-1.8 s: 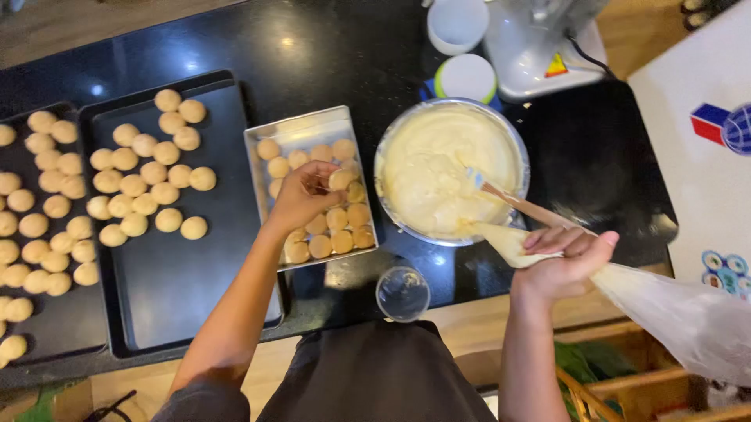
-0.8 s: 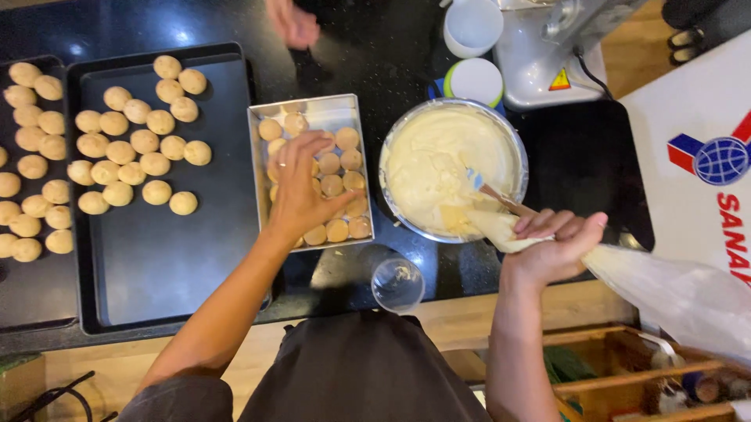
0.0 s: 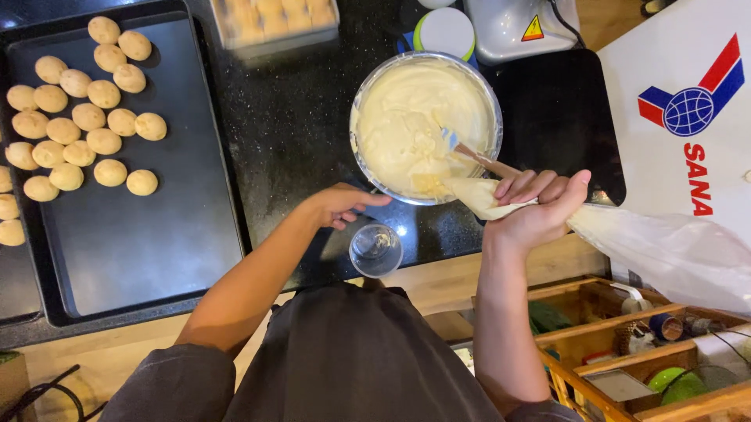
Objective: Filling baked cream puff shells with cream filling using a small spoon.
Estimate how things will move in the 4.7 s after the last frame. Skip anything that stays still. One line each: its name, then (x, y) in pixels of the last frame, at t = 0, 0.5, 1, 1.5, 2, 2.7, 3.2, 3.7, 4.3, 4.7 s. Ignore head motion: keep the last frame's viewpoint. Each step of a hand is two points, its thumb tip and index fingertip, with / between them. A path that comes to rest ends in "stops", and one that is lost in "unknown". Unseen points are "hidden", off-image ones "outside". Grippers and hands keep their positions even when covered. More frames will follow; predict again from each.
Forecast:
piping bag of cream: (593, 223) (421, 260) (332, 274) (252, 176) (252, 121) stops
clear plastic cup: (375, 250) (375, 250) (354, 241) (291, 192) (290, 145) stops
white paper tissue: hidden (465, 193) (465, 193) (465, 193) (465, 193) (405, 193) (363, 181) (320, 219) (303, 234) (310, 235)
left hand: (386, 201)/(372, 204) (298, 187)/(295, 184) (302, 237)/(303, 206) (234, 221)/(221, 193) (206, 204)/(193, 176) (242, 220)/(239, 195) (258, 230)/(258, 205) (314, 231)/(321, 205) (294, 217)/(309, 194) (314, 219)/(307, 205)
right hand: (596, 178)/(545, 211) (383, 243)/(385, 255) (352, 265)/(364, 241) (280, 199)/(282, 149) (410, 222)/(406, 204) (422, 195)/(425, 194) (374, 188)/(384, 188) (364, 211)/(353, 200) (363, 238)/(329, 230) (348, 237)/(336, 216)

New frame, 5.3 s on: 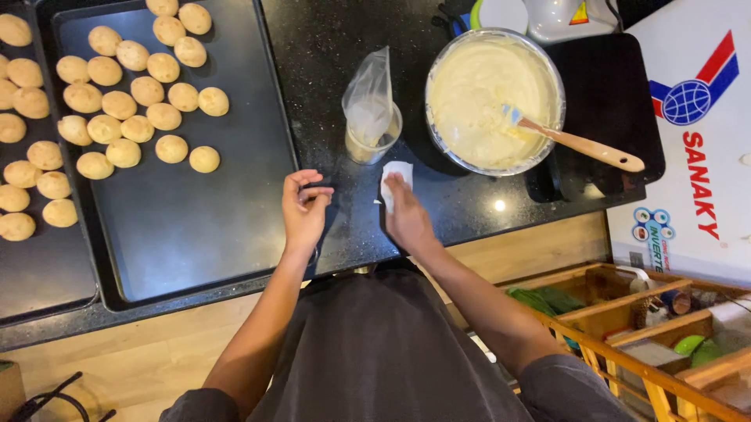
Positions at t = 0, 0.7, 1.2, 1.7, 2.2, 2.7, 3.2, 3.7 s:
clear plastic cup: (371, 137) (371, 137) (371, 137) (371, 137) (371, 137) (371, 137) (374, 144) (471, 268)
white paper tissue: (395, 182) (391, 204) (438, 217) (515, 229) (572, 207) (573, 184) (659, 305) (659, 305)
left hand: (324, 194)/(313, 174) (365, 198)/(367, 180) (379, 213)/(397, 201) (438, 228)/(425, 188) (417, 203)/(406, 188) (375, 199)/(375, 196) (388, 167)/(329, 124) (373, 203)/(343, 187)
right hand: (397, 204)/(393, 175) (412, 191)/(399, 184) (413, 195)/(398, 191) (446, 206)/(439, 201) (504, 200)/(510, 200) (534, 198)/(533, 197) (539, 223)/(531, 214) (522, 212)/(522, 210)

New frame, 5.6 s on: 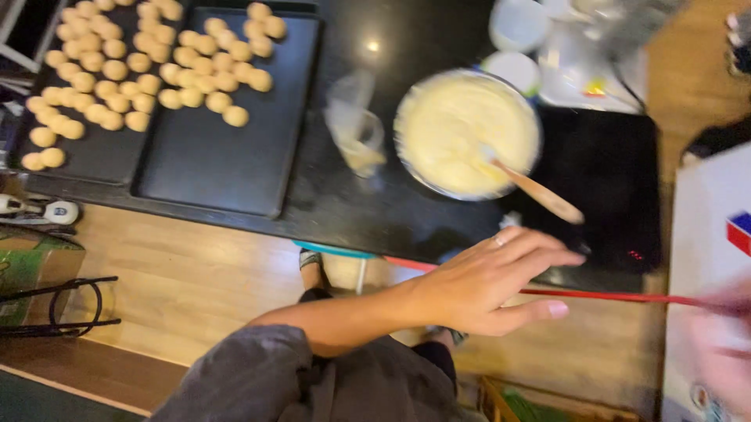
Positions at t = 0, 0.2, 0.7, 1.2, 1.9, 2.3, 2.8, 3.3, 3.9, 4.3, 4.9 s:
small red spoon: (622, 297) (414, 240) (330, 153) (270, 100) (196, 83) (229, 98) (282, 119) (278, 98) (274, 58) (203, 50) (193, 78)
cream puff shell: (236, 116) (236, 116) (205, 111) (190, 110) (123, 84) (149, 95) (218, 165) (213, 169) stops
cream puff shell: (218, 102) (218, 102) (218, 102) (218, 102) (218, 102) (218, 102) (218, 102) (225, 100) (234, 98) (177, 87) (167, 79)
cream puff shell: (259, 80) (259, 80) (259, 80) (259, 80) (259, 80) (259, 80) (259, 80) (259, 80) (215, 60) (150, 36) (144, 32)
left hand: (552, 313)/(561, 275) (384, 258)/(385, 253) (242, 151)/(236, 117) (204, 102)/(222, 110) (164, 79)/(182, 94) (188, 95)/(204, 110) (248, 183)/(248, 159) (253, 81)/(236, 49) (216, 53)/(239, 55) (162, 37)/(191, 37) (163, 37)/(192, 36)
right hand: (629, 295)/(650, 297) (430, 237)/(441, 216) (313, 144)/(310, 161) (248, 98)/(245, 109) (160, 83)/(163, 93) (198, 98)/(195, 110) (263, 107)/(260, 116) (256, 85)/(255, 96) (251, 48)/(245, 63) (166, 35)/(166, 46) (164, 62)/(171, 79)

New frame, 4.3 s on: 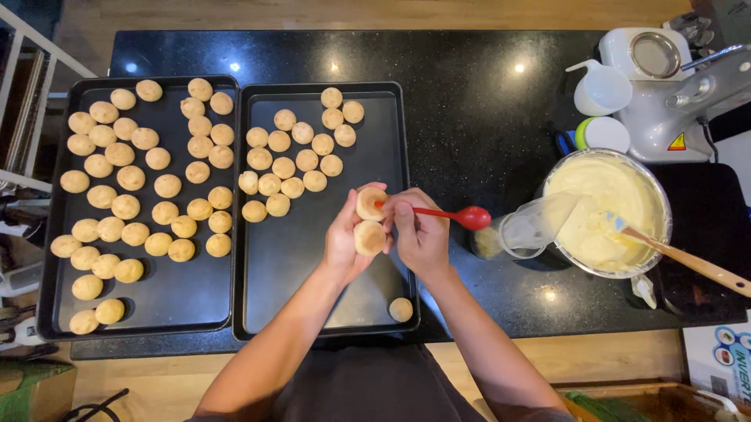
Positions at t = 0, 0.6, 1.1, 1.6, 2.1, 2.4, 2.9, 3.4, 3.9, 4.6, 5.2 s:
small red spoon: (444, 215) (432, 241) (428, 238) (451, 265) (467, 246) (465, 242) (455, 205) (427, 197) (444, 198) (430, 267) (323, 301)
cream puff shell: (370, 238) (369, 233) (364, 245) (355, 280) (347, 313) stops
cream puff shell: (372, 203) (371, 200) (362, 218) (374, 301) (375, 313) stops
cream puff shell: (331, 165) (331, 165) (331, 165) (331, 165) (331, 165) (340, 167) (357, 199) (359, 222) (382, 234) (359, 240) (266, 273)
cream puff shell: (315, 181) (315, 181) (315, 181) (315, 181) (315, 181) (329, 197) (357, 229) (352, 255) (374, 264) (358, 271) (263, 306)
left hand: (350, 190)/(384, 188) (345, 189)/(375, 184) (339, 211)/(362, 205) (380, 311)/(375, 287) (340, 205)/(317, 178) (360, 180)/(338, 158) (337, 181)/(367, 182) (341, 200)/(374, 205) (369, 209)/(394, 219) (337, 219)/(372, 218) (269, 244)/(303, 244)
right hand: (398, 203)/(387, 210) (401, 230)/(392, 240) (384, 241)/(376, 249) (426, 255)/(414, 263) (440, 237)/(427, 245) (435, 233)/(423, 242) (415, 191)/(402, 200) (384, 200)/(380, 217) (404, 209)/(395, 224) (391, 260)/(384, 269) (282, 296)/(281, 302)

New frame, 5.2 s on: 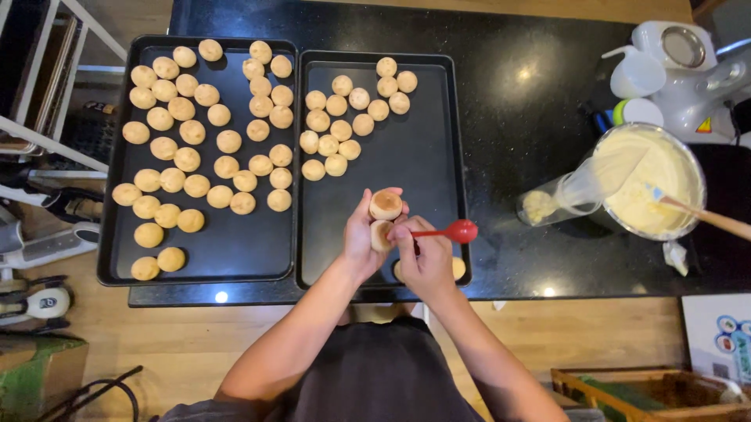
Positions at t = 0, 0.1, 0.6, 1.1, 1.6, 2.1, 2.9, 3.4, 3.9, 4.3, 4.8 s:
small red spoon: (438, 233) (432, 230) (427, 229) (423, 233) (486, 261) (495, 252) (430, 201) (453, 217) (449, 192) (421, 236) (469, 247)
cream puff shell: (386, 205) (373, 209) (363, 217) (363, 216) (384, 268) stops
cream puff shell: (381, 236) (371, 237) (365, 242) (365, 240) (363, 254) (361, 267) stops
cream puff shell: (336, 165) (336, 165) (336, 165) (336, 165) (336, 165) (343, 165) (375, 200) (380, 205) (386, 212) (384, 207) (363, 199)
cream puff shell: (313, 170) (313, 170) (313, 170) (313, 170) (313, 170) (330, 189) (369, 231) (373, 238) (378, 242) (375, 237) (359, 229)
left hand: (366, 190)/(399, 192) (357, 194)/(388, 196) (344, 205)/(374, 207) (344, 204)/(372, 206) (395, 278)/(386, 251) (355, 180)/(332, 155) (357, 179)/(386, 183) (361, 186)/(389, 187) (374, 198)/(399, 202) (374, 192)/(398, 197) (343, 184)/(376, 185)
right hand: (399, 227)/(395, 235) (393, 229)/(386, 238) (391, 231)/(379, 241) (397, 232)/(384, 241) (465, 247)/(448, 252) (473, 237)/(456, 244) (393, 187)/(386, 198) (411, 198)/(402, 206) (404, 196)/(398, 211) (397, 206)/(393, 215) (418, 220)/(403, 229)

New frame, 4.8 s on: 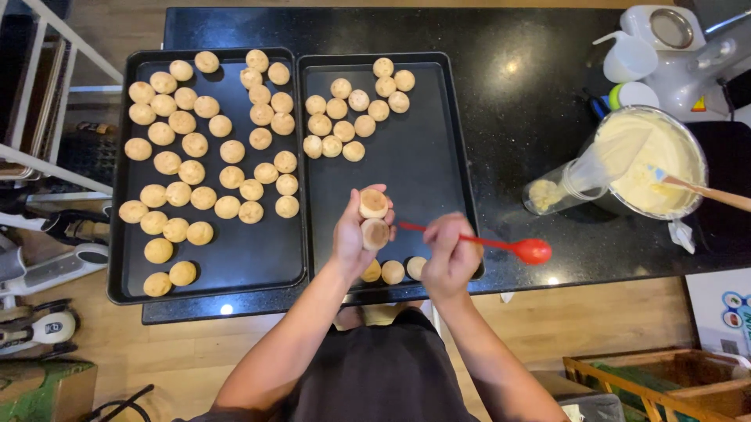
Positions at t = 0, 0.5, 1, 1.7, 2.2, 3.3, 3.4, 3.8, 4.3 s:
small red spoon: (487, 243) (429, 215) (454, 240) (489, 224) (490, 194) (475, 201) (477, 194) (490, 191) (477, 194)
cream puff shell: (373, 203) (382, 215) (354, 259) (353, 275) stops
cream puff shell: (374, 233) (377, 243) (357, 254) (332, 268) (332, 268) hidden hidden hidden hidden
cream puff shell: (353, 151) (353, 151) (353, 151) (372, 154) (394, 162) (409, 196) (411, 200) (413, 207) (406, 205)
cream puff shell: (332, 147) (332, 147) (332, 147) (369, 168) (395, 183) (403, 227) (403, 231) (400, 236) (394, 235)
left hand: (353, 189)/(385, 188) (362, 200)/(386, 199) (361, 267)/(351, 247) (368, 170)/(356, 143) (387, 150)/(394, 156) (392, 172)/(425, 192) (395, 174)/(425, 196) (399, 180)/(426, 206) (393, 181)/(419, 210)
right hand: (434, 220)/(419, 229) (395, 226)/(387, 239) (427, 230)/(414, 238) (459, 212)/(446, 220) (463, 182)/(448, 191) (435, 188)/(424, 202) (434, 187)/(424, 203) (456, 186)/(438, 202) (446, 189)/(426, 201)

